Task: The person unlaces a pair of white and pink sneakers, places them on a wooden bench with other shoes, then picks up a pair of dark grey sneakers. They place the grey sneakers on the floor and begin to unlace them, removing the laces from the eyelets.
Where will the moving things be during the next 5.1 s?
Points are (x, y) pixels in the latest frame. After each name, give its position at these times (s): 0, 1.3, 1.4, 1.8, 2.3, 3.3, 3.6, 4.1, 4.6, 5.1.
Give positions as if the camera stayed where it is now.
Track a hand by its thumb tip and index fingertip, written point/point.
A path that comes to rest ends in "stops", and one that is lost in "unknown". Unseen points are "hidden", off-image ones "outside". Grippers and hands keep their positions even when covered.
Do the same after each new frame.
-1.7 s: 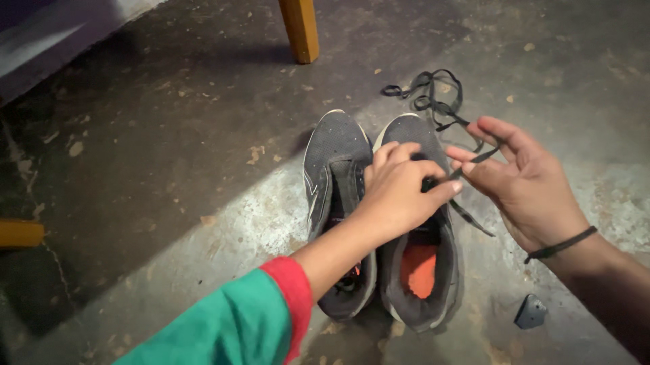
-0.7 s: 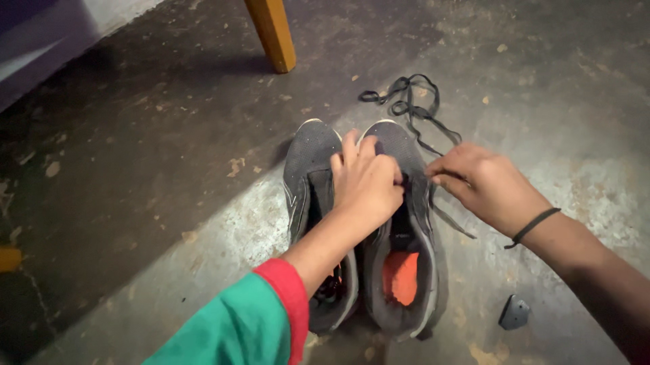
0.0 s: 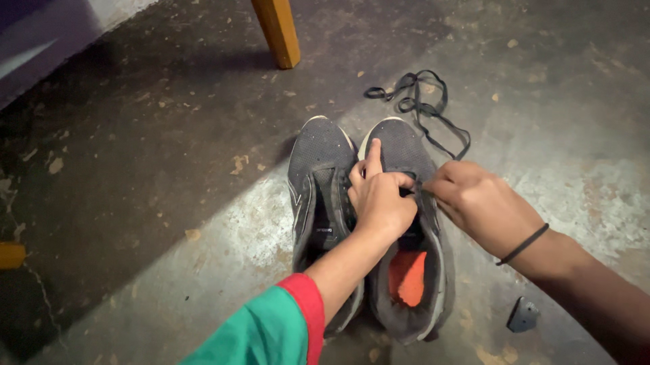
dark grey sneaker with orange insole: (408, 227) (408, 227) (408, 228) (410, 231) (408, 229) (408, 229) (406, 228) (411, 212) (407, 222) (407, 222)
black shoelace: (427, 109) (426, 110) (425, 111) (428, 110) (428, 111) (432, 112) (426, 111) (435, 126) (450, 137) (447, 131)
left hand: (412, 204)/(415, 192) (409, 203)/(410, 183) (408, 201)/(409, 184) (406, 198)/(409, 188) (410, 219)/(401, 224) (407, 202)/(401, 192) (404, 193)/(405, 189) (417, 245)/(415, 241) (426, 315)/(412, 310) (394, 196)/(385, 192)
right hand: (437, 199)/(429, 186) (431, 200)/(424, 188) (422, 216)/(423, 185) (429, 206)/(443, 206) (424, 197)/(441, 198) (422, 213)/(438, 203) (426, 201)/(437, 198) (433, 185)/(453, 187) (445, 173)/(458, 194) (468, 193)/(476, 189)

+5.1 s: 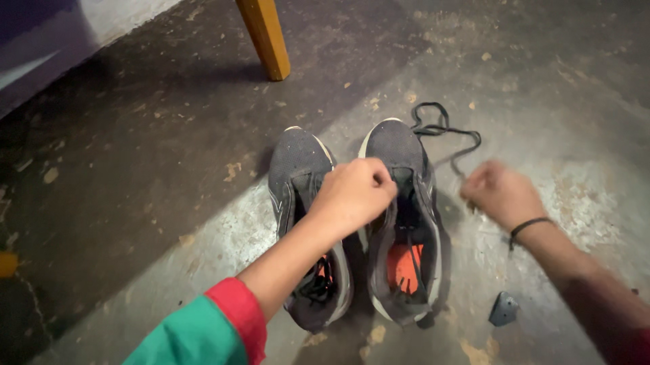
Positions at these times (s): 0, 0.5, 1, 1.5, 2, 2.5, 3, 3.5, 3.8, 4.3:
black shoelace: (445, 130) (406, 133) (418, 124) (421, 126) (435, 120) stops
left hand: (393, 190)/(385, 186) (391, 202)/(368, 177) (411, 209)/(371, 176) (383, 196)/(370, 173) (373, 189)/(368, 180) (373, 188)/(361, 178) (380, 184)/(361, 181) (370, 191)/(355, 168) (367, 188)/(352, 170) (376, 188)/(358, 175)
right hand: (465, 189)/(472, 185) (401, 155)/(405, 112) (378, 167)/(361, 137) (371, 166)/(368, 152) (375, 168)/(371, 160) (374, 172)/(369, 167) (371, 174)/(365, 170) (367, 167)/(361, 163) (369, 167)/(360, 164) (373, 172)/(368, 165)

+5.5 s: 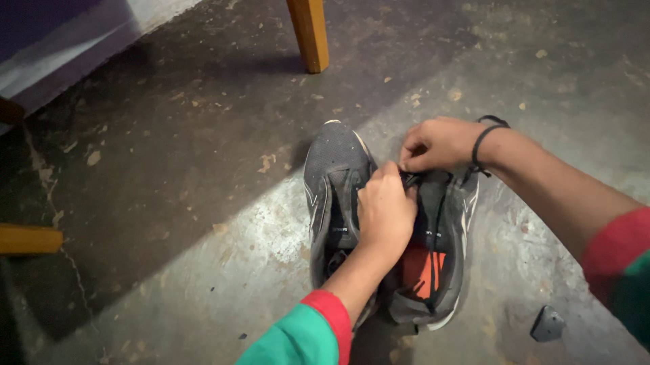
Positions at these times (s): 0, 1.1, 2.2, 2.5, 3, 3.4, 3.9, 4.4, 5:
dark grey sneaker with orange insole: (435, 221) (433, 219) (431, 219) (432, 217) (439, 219) (429, 210) (420, 218) stops
black shoelace: (487, 121) (475, 131) (473, 135) (480, 136) (492, 144) (466, 141) (457, 137) (464, 140) (461, 146)
left hand: (412, 186)/(395, 175) (408, 188)/(394, 167) (409, 189)/(391, 166) (419, 188)/(399, 168) (427, 194)/(412, 169) (404, 180)/(398, 161) (441, 207)/(454, 176) (433, 192)/(442, 188) (434, 209)/(428, 180)
right hand: (404, 170)/(407, 166) (435, 189)/(436, 179) (425, 184)/(434, 179) (434, 188)/(443, 187) (444, 205)/(457, 204) (463, 271)/(468, 260) (474, 206)/(474, 217) (444, 261)/(446, 260) (467, 180)/(453, 191)

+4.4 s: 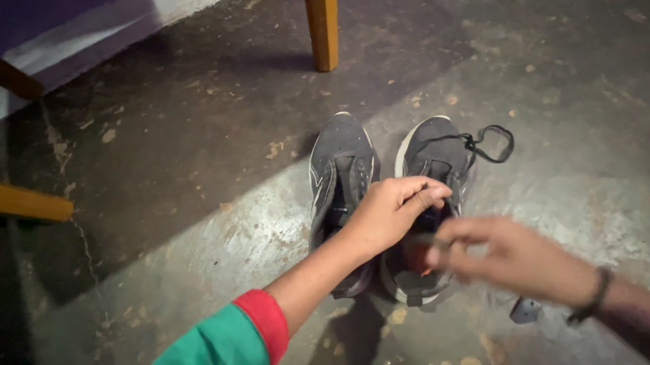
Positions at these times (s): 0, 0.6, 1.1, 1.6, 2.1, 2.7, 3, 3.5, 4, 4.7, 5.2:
dark grey sneaker with orange insole: (427, 208) (427, 208) (427, 208) (427, 208) (429, 216) (432, 217) (427, 215) (431, 208) (424, 197) (413, 194) (410, 196)
black shoelace: (469, 143) (466, 149) (466, 151) (467, 153) (462, 171) (475, 173) (466, 171) (481, 145) (483, 155) (534, 180) (532, 178)
left hand: (436, 191)/(445, 188) (436, 208)/(432, 180) (437, 200)/(431, 194) (438, 199)/(431, 162) (463, 229)/(411, 161) (424, 235)/(426, 210) (431, 236)/(433, 200) (430, 233)/(432, 208) (419, 220)/(419, 196) (406, 213)/(407, 191) (403, 216)/(412, 186)
right hand: (441, 260)/(444, 260) (469, 182)/(455, 193) (444, 224)/(435, 214) (445, 202)/(441, 192) (466, 179)/(465, 177) (496, 156)/(491, 159) (482, 150)/(475, 159) (468, 170)/(471, 166) (512, 168)/(522, 152) outside outside

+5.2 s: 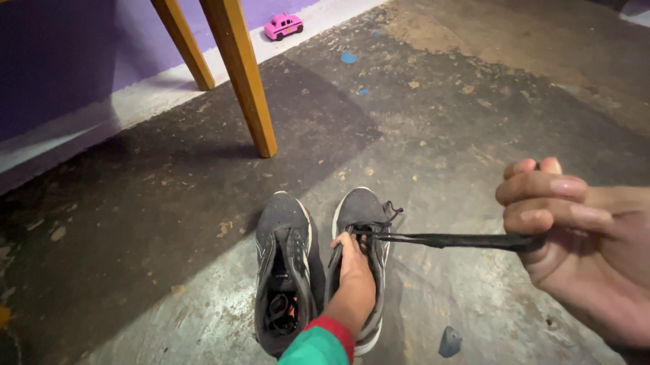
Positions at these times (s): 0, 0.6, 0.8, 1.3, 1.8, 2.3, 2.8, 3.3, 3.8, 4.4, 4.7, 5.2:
dark grey sneaker with orange insole: (360, 264) (368, 276) (369, 274) (369, 277) (363, 278) (364, 276) (364, 270) (364, 269) (382, 275) stops
black shoelace: (406, 238) (405, 266) (397, 246) (391, 236) (391, 212) (370, 209) (370, 226) (381, 223) (369, 217) (368, 213) (373, 215) (375, 215)
left hand: (357, 283)/(362, 254) (371, 261)/(368, 258) (363, 241)/(353, 229) (368, 234)/(365, 229) (378, 181)/(386, 171) (341, 156)/(347, 149) (315, 164)/(321, 161) (351, 153)/(347, 165) (351, 162)/(349, 168) (346, 150)/(338, 150) (355, 158)/(346, 165) (364, 154)/(368, 161)
right hand: (548, 174)/(543, 167) (420, 224)/(419, 240) (387, 253)/(400, 252) (378, 262)/(392, 262) (373, 267)/(384, 265) (379, 265)/(391, 263) (400, 241)/(402, 238) (372, 263)/(393, 254) (398, 265)/(393, 254) (389, 272)/(395, 257) (389, 271)/(397, 259) (390, 268)/(389, 252)

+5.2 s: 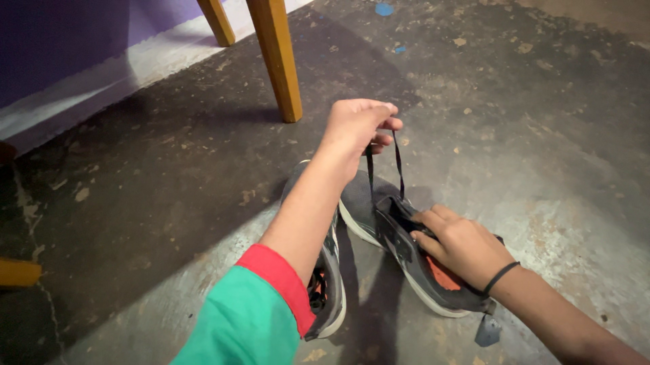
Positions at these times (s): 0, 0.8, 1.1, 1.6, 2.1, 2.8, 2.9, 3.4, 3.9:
black shoelace: (401, 178) (402, 180) (396, 182) (406, 187) (415, 179) (414, 180) (413, 181) (403, 188) (416, 198)
left hand: (390, 106)/(394, 115) (372, 131)/(376, 126) (363, 134)/(367, 130) (405, 145)/(401, 141) (402, 132)/(402, 122) (397, 140)/(393, 140) (395, 139)/(389, 138) (381, 118)/(377, 122) (396, 171)/(392, 174)
right hand: (417, 237)/(415, 219) (422, 236)/(424, 221) (430, 231)/(430, 220) (425, 178)/(420, 164) (413, 186)/(417, 178) (407, 185)/(419, 196) (407, 189)/(421, 198) (425, 231)/(430, 210) (441, 233)/(449, 222)

